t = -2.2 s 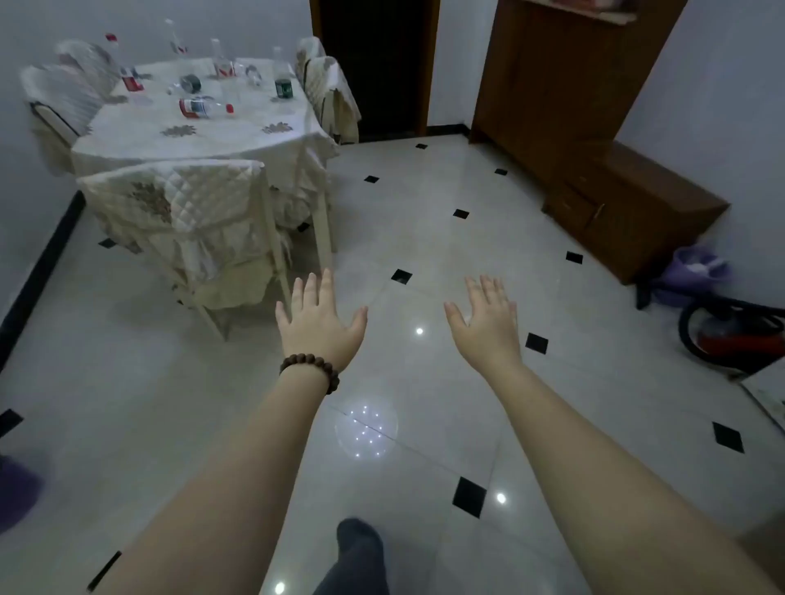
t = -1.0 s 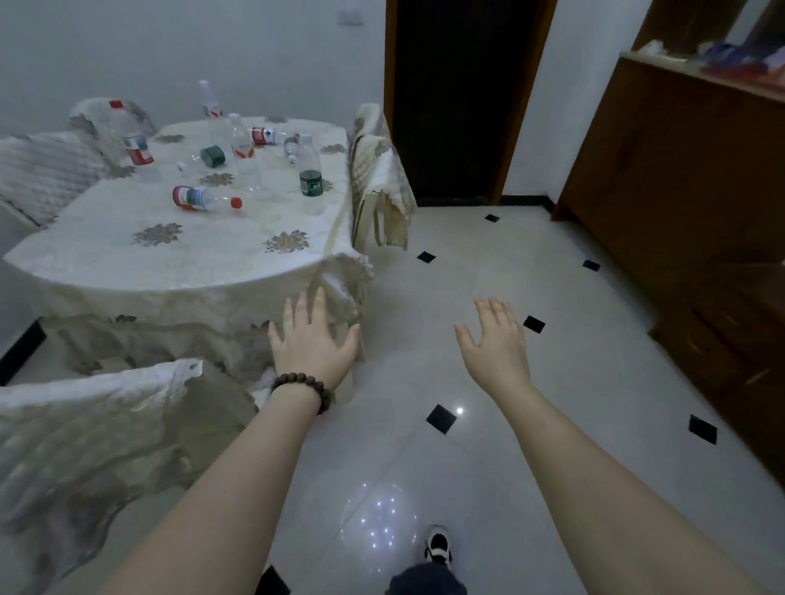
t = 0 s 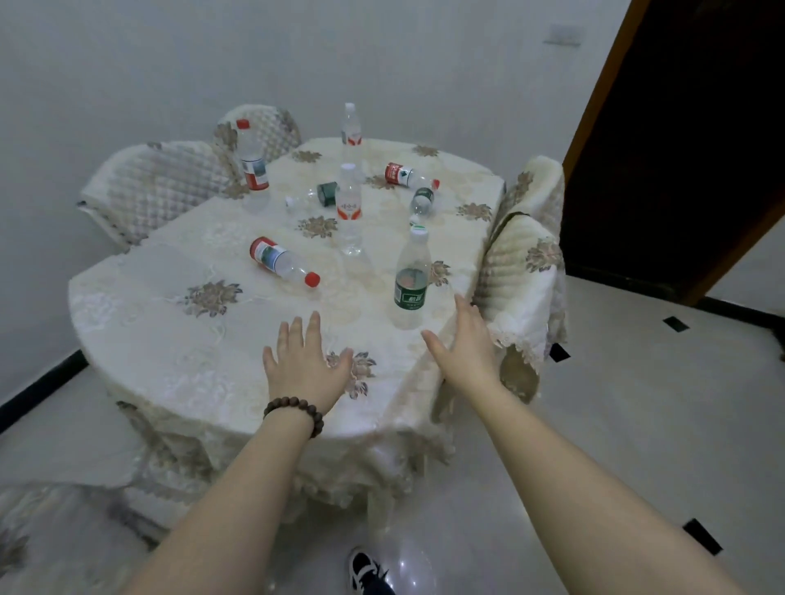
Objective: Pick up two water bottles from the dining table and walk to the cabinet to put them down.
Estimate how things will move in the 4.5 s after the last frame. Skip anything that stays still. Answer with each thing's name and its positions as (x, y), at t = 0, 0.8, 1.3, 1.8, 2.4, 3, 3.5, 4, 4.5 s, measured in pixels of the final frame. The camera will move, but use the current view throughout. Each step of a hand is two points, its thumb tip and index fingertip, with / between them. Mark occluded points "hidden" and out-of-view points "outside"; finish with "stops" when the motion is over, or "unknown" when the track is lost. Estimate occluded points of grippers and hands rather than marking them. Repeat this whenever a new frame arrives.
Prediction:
red-capped water bottle with red label: (282, 263) (282, 262) (286, 262) (374, 216) (566, 205) outside hidden hidden hidden
white-capped water bottle with green label: (412, 280) (403, 244) (405, 234) (451, 209) (659, 246) outside hidden hidden hidden
left hand: (346, 345)/(311, 309) (285, 276)/(290, 238) (299, 266)/(301, 243) (388, 200)/(366, 187) (589, 191)/(567, 175) outside unknown
right hand: (425, 328)/(459, 292) (387, 238)/(412, 218) (389, 229)/(411, 210) (438, 196)/(470, 180) (646, 226)/(711, 217) unknown

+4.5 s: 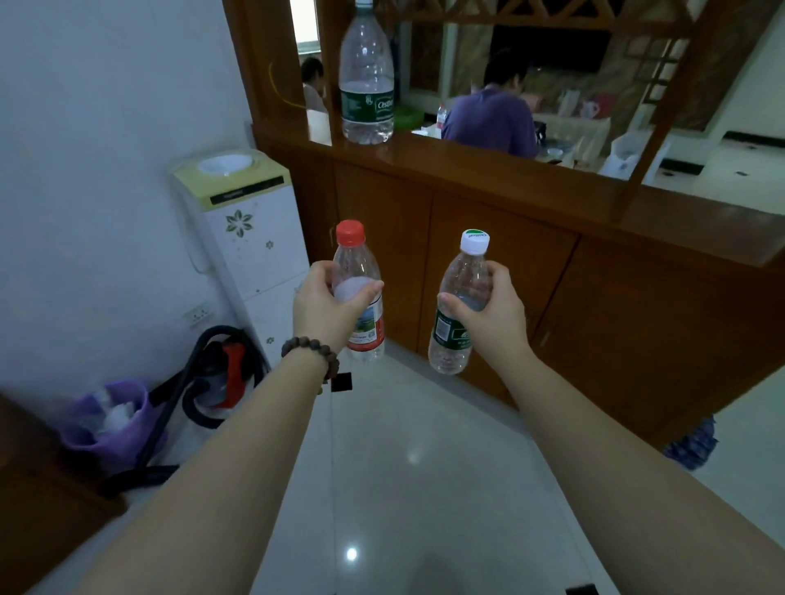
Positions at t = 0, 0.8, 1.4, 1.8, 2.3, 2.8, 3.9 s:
red-capped water bottle with red label: (358, 292) (389, 118) (393, 99) (400, 94) (404, 98) (404, 98) hidden
white-capped water bottle with green label: (460, 303) (440, 118) (426, 100) (423, 97) (424, 102) (423, 101) hidden
left hand: (378, 280)/(346, 266) (400, 109)/(381, 104) (402, 94)/(386, 86) (408, 88)/(393, 81) (409, 90)/(395, 81) (408, 94)/(396, 90) (562, 201)/(575, 183)
right hand: (442, 294)/(479, 260) (431, 112)/(451, 97) (415, 92)/(435, 84) (414, 93)/(431, 81) (417, 96)/(434, 87) (418, 94)/(437, 89) (576, 213)/(614, 217)

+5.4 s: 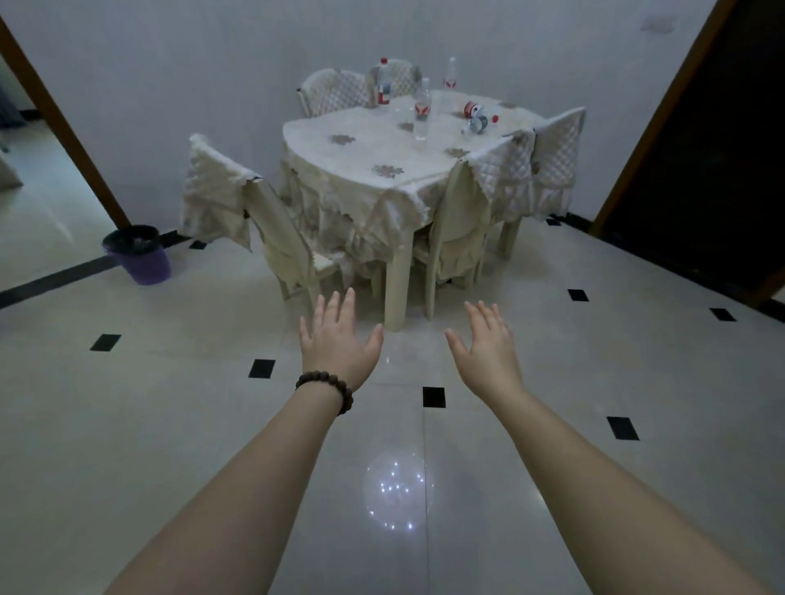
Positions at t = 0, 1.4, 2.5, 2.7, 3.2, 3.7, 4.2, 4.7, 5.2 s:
white-capped water bottle with green label: hidden (417, 111) (417, 111) (417, 111) (419, 110) (404, 115) (397, 120) (399, 126) (408, 102)
left hand: (376, 321)/(346, 285) (370, 125)/(360, 113) (399, 96)/(395, 86) (405, 102)/(402, 92) (411, 118)/(413, 105) (403, 121)/(396, 120) (388, 119)/(397, 110) (394, 128)/(407, 123) (410, 103)/(411, 93)
right hand: (450, 327)/(469, 300) (408, 132)/(421, 127) (413, 96)/(433, 91) (419, 96)/(436, 91) (426, 98)/(441, 92) (419, 99)/(434, 91) (418, 103)/(432, 96) (417, 104)/(433, 97) (427, 92)/(442, 89)

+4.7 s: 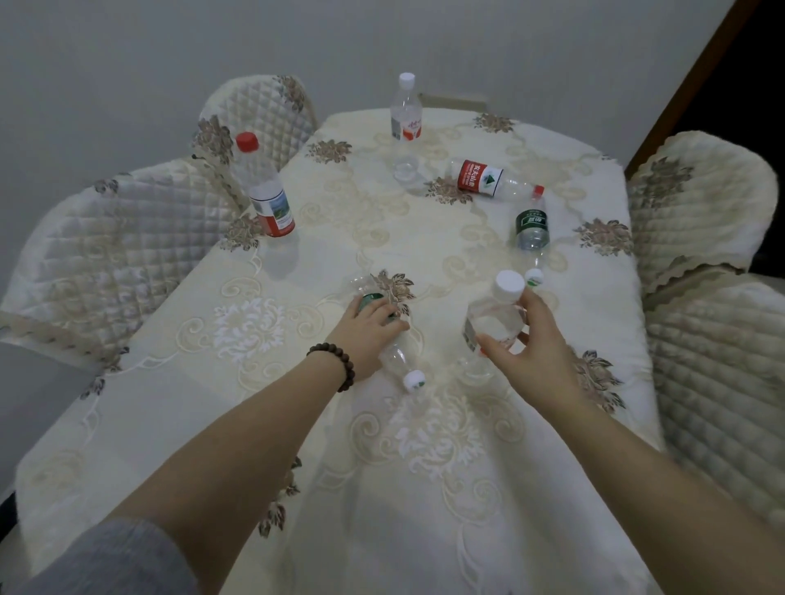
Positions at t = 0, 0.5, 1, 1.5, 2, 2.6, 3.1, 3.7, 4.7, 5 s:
white-capped clear bottle with red and white label: (491, 329) (550, 331) outside hidden hidden hidden hidden hidden hidden hidden
white-capped water bottle with green label: (385, 331) (421, 310) outside hidden hidden hidden hidden hidden hidden hidden
left hand: (380, 350)/(405, 321) (445, 328)/(419, 279) outside unknown
right hand: (476, 335)/(507, 288) (530, 323)/(570, 291) outside unknown

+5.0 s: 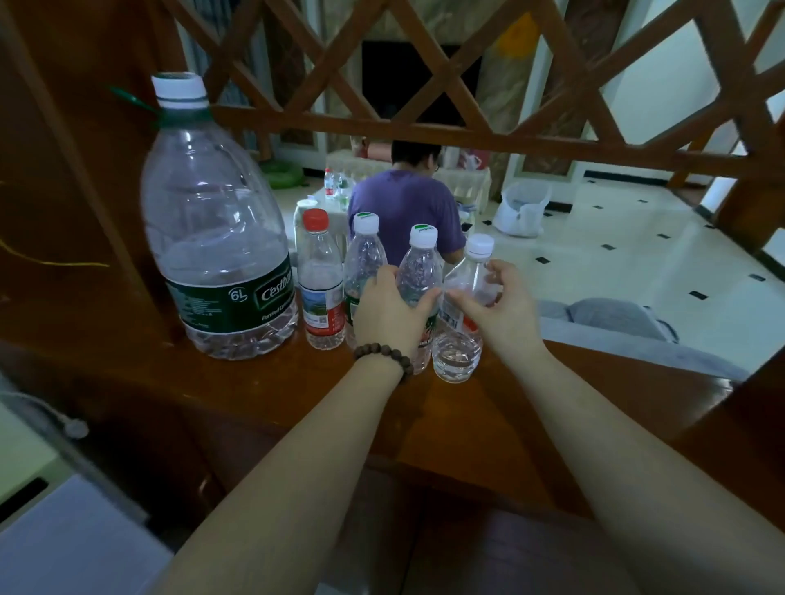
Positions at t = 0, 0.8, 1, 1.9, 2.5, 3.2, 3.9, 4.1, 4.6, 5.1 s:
left hand: (439, 285)/(400, 272) (439, 310)/(398, 279) (486, 350)/(444, 312) outside unknown
right hand: (451, 287)/(485, 257) (487, 320)/(528, 282) (559, 358)/(592, 323) outside unknown

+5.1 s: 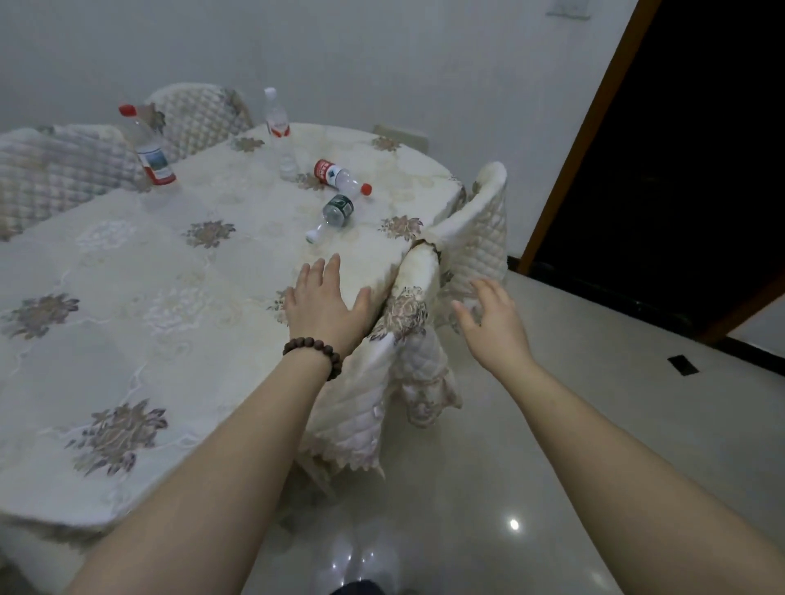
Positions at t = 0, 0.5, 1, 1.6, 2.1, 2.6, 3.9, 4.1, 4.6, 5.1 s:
white-capped water bottle with green label: (335, 213) (335, 213) (335, 213) (335, 216) (338, 218) (332, 224) (339, 276) (455, 442) outside hidden
red-capped water bottle with red label: (339, 178) (339, 178) (339, 178) (342, 177) (341, 184) (352, 187) (327, 214) (378, 312) outside hidden
left hand: (362, 285)/(331, 254) (355, 214)/(326, 200) (347, 185)/(317, 176) (353, 190)/(326, 188) (361, 183)/(342, 194) (353, 196)/(319, 203) (390, 232)/(362, 257) (489, 350)/(514, 433) outside unknown
right hand: (455, 299)/(473, 276) (430, 200)/(436, 187) (397, 164)/(395, 157) (357, 167)/(335, 160) (356, 180)/(333, 177) (360, 182)/(340, 166) (371, 205)/(350, 206) (446, 297)/(405, 300) outside unknown

